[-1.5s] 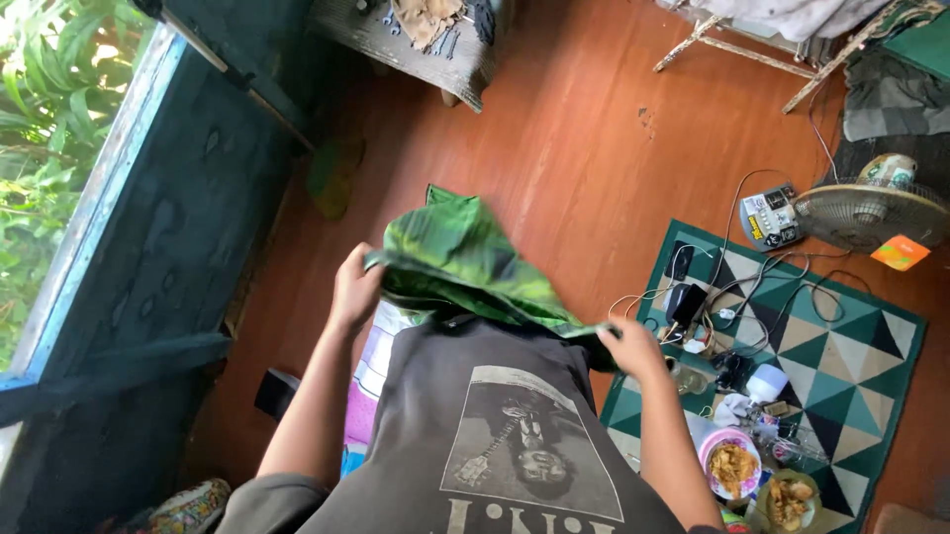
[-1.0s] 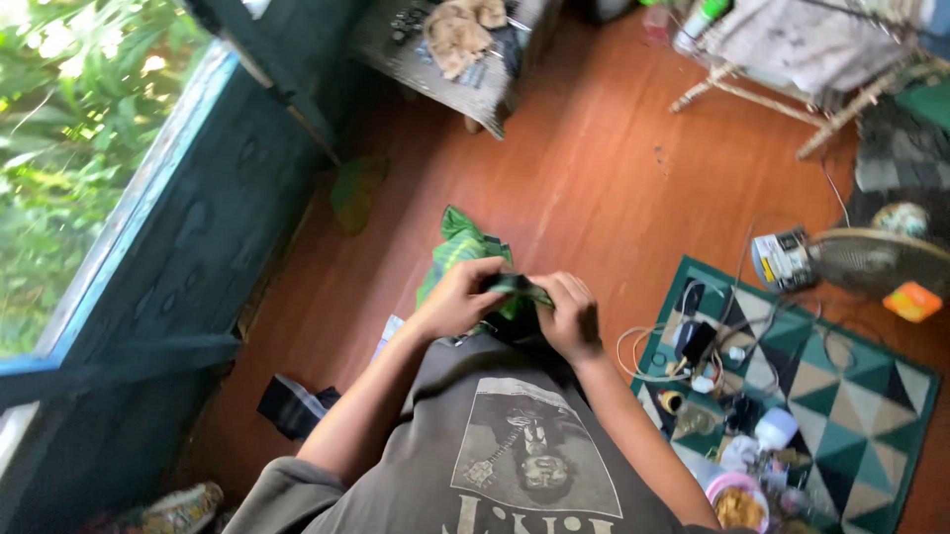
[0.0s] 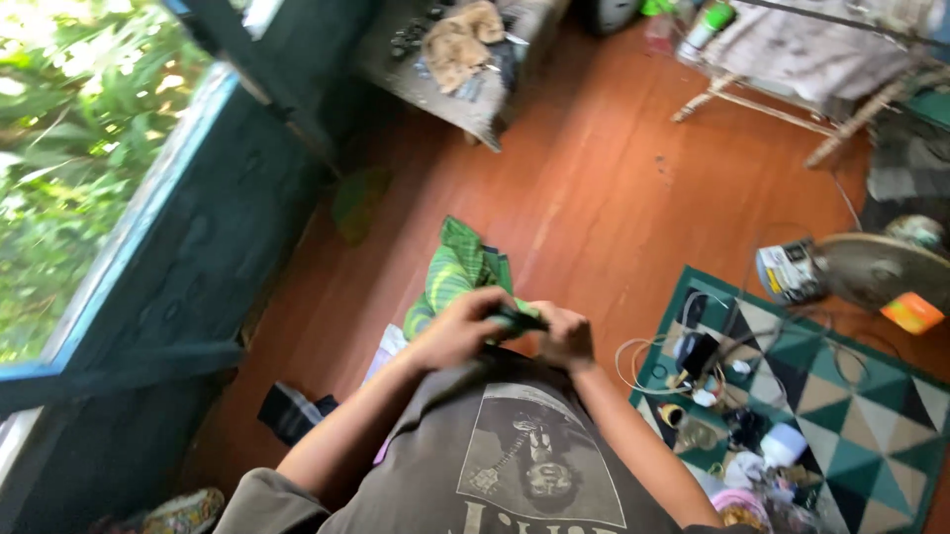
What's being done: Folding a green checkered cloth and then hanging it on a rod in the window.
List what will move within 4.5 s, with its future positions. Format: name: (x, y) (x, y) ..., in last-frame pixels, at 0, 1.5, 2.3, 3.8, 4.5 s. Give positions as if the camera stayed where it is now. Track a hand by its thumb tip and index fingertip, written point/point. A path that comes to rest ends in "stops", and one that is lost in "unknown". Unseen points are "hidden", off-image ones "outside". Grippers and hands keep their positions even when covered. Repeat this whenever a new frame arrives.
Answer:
green checkered cloth: (462, 279) (569, 351) (641, 266) (656, 280) (585, 284)
left hand: (501, 322)/(511, 311) (553, 374)/(550, 362) (400, 302)/(397, 294) (476, 270)/(472, 257) (344, 272)/(350, 258)
right hand: (540, 317)/(535, 305) (698, 431)/(710, 423) (847, 234)/(856, 202) (888, 199)/(885, 187) (823, 195)/(800, 184)

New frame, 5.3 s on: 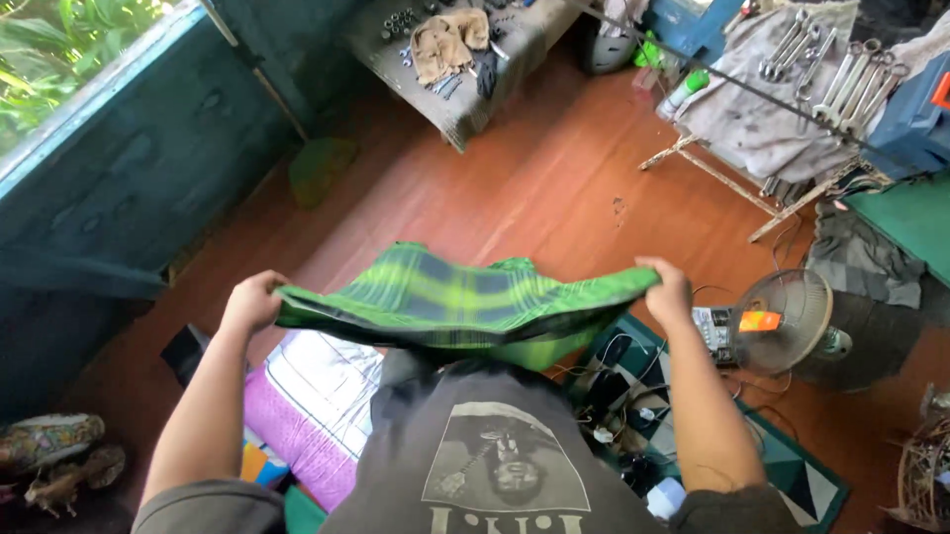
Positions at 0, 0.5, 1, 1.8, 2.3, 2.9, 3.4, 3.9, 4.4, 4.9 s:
green checkered cloth: (463, 304) (415, 298) (451, 265) (480, 290) (479, 279) (476, 276) (477, 254) (502, 259) (571, 288) (611, 292)
left hand: (282, 293)/(290, 282) (369, 271)/(362, 246) (424, 297)/(432, 290) (459, 243)/(486, 236) (430, 277)/(445, 292) (458, 249)/(459, 247) (448, 231)/(454, 239) (461, 236)/(476, 241) (595, 230)/(612, 231) (591, 258)/(606, 239)
right hand: (651, 281)/(637, 261) (501, 267)/(493, 244) (470, 310)/(461, 286) (468, 367)/(480, 366) (411, 305)/(419, 315) (417, 355)/(419, 359) (413, 260)/(441, 264) (468, 297)/(486, 300) (552, 364)/(565, 352) (625, 341)/(623, 325)

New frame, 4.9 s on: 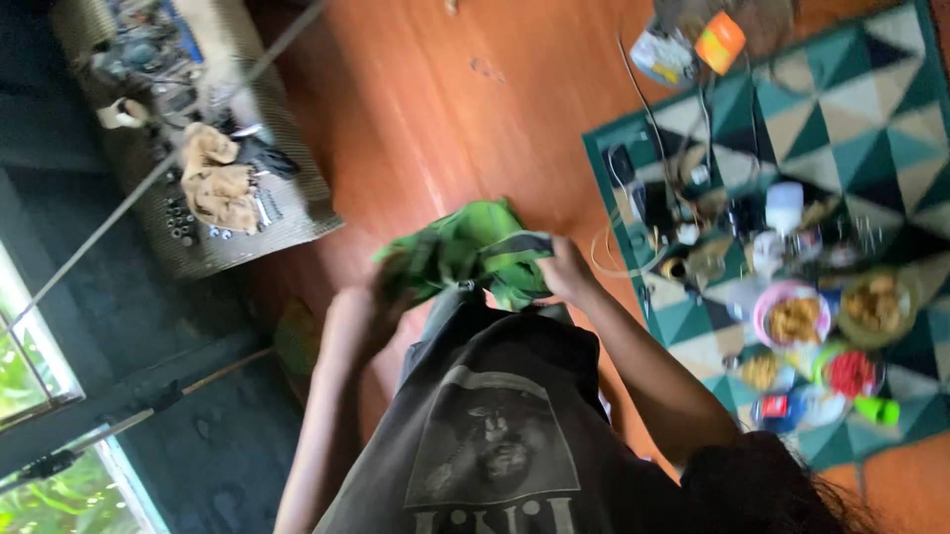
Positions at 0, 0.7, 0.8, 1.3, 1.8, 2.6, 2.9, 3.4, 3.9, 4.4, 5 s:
green checkered cloth: (471, 255) (482, 157) (488, 134) (483, 3) (503, 24) (517, 61) (513, 42) (520, 43) (506, 47) (503, 14) (482, 52)
left hand: (417, 286)/(405, 249) (473, 180)/(475, 161) (491, 153)/(490, 131) (479, 89)/(464, 59) (569, 24)/(515, 1) (495, 63)/(484, 42) (457, 113)/(422, 116) (524, 90)/(511, 63) (498, 63)/(485, 48) (428, 120)/(416, 110) (456, 72)/(450, 43)
right hand: (532, 250)/(516, 238) (526, 152)/(512, 135) (538, 130)/(526, 114) outside (550, 4)/(537, 10) (574, 7)/(554, 10) outside (552, 14)/(523, 2) outside outside (504, 27)/(508, 36)

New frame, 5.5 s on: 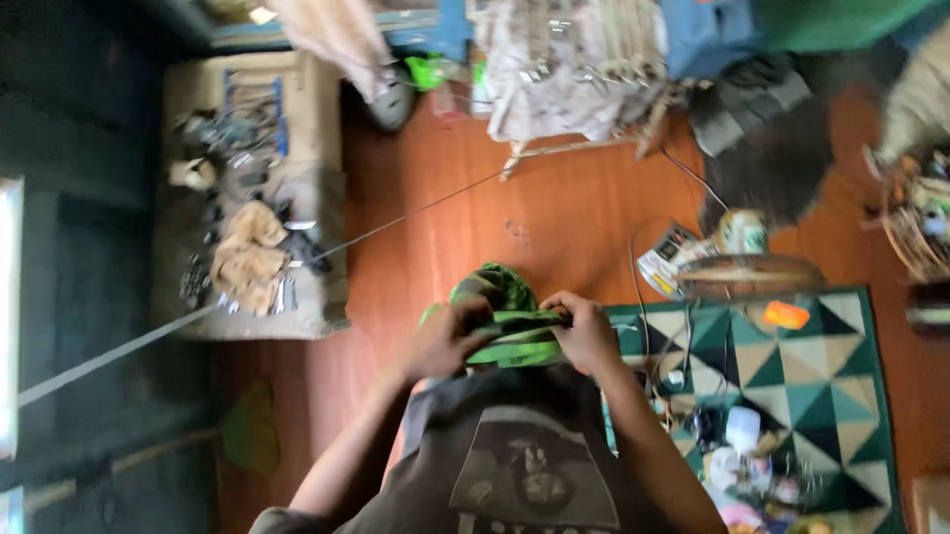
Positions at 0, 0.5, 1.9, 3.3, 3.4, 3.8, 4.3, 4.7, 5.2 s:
green checkered cloth: (508, 319) (512, 343) (537, 392) outside outside outside (716, 509) (696, 505) outside
left hand: (486, 338)/(486, 321) (506, 407)/(517, 395) (504, 455)/(518, 442) outside outside outside outside (694, 519)/(690, 510) outside
right hand: (542, 326)/(544, 314) (527, 409)/(528, 390) (514, 497)/(517, 491) outside outside outside outside outside outside

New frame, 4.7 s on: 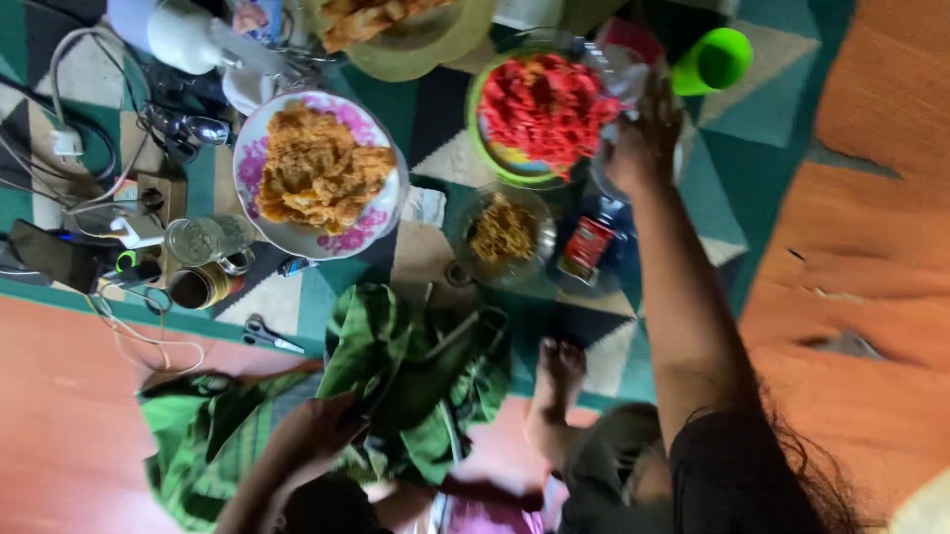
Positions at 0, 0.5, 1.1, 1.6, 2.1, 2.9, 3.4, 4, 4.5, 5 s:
green checkered cloth: (341, 403) (365, 347) (274, 403) (234, 419) (234, 405) (238, 419) (292, 443) (313, 439) stops
white tissue: hidden (693, 13) (402, 111) (313, 213) (328, 185) (267, 246) stops
floral plate of fried food: (318, 174) (318, 174) (318, 174) (318, 174) (318, 174) (318, 174) (318, 174) (414, 142) (407, 148) (391, 165)
left hand: (362, 420)/(351, 413) (390, 385)/(381, 374) (350, 432)/(335, 418) (311, 455)/(302, 446) (307, 458)/(294, 446) (340, 415)/(311, 413) (365, 412)/(348, 402) (378, 406)/(357, 401) (379, 408)/(358, 406) (381, 406)/(356, 409)
right hand: (602, 147)/(616, 108) (701, 60)/(719, 25) (427, 103)/(431, 99) (291, 176)/(306, 173) (314, 148)/(332, 146) (279, 249)/(263, 243) (449, 93)/(448, 83) (464, 121)/(456, 113) (470, 114)/(460, 109) (469, 113)/(460, 102)

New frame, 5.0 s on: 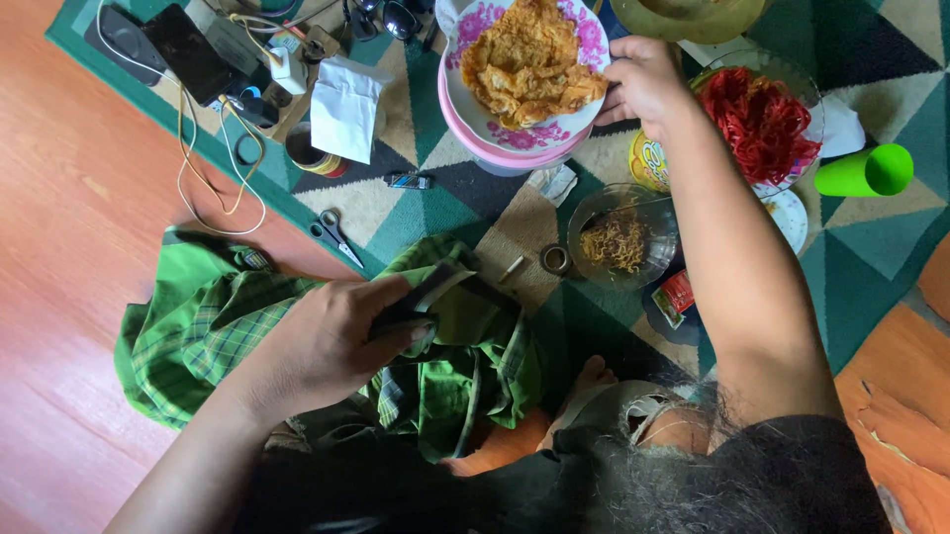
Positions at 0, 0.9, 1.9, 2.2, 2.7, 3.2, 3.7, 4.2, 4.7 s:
green checkered cloth: (319, 341) (321, 325) (305, 326) (303, 326) (304, 329) (293, 335) (289, 340) (293, 317) (316, 310)
floral plate of fried food: (527, 68) (487, 24) stops
left hand: (425, 333)/(389, 327) (404, 322)/(382, 309) (403, 334)/(387, 317) (413, 343)/(396, 324) (424, 338)/(404, 320) (417, 323)/(395, 312) (410, 327)/(392, 314) (415, 308)/(393, 292) (446, 307)/(426, 291)
right hand: (605, 67)/(595, 53) (789, 6)/(808, 1) (794, 115)/(796, 97) (788, 114)/(792, 100) (839, 65)/(843, 48) (785, 31)/(784, 15) (789, 95)/(774, 93) (790, 129)/(778, 111) (694, 195)/(708, 159)

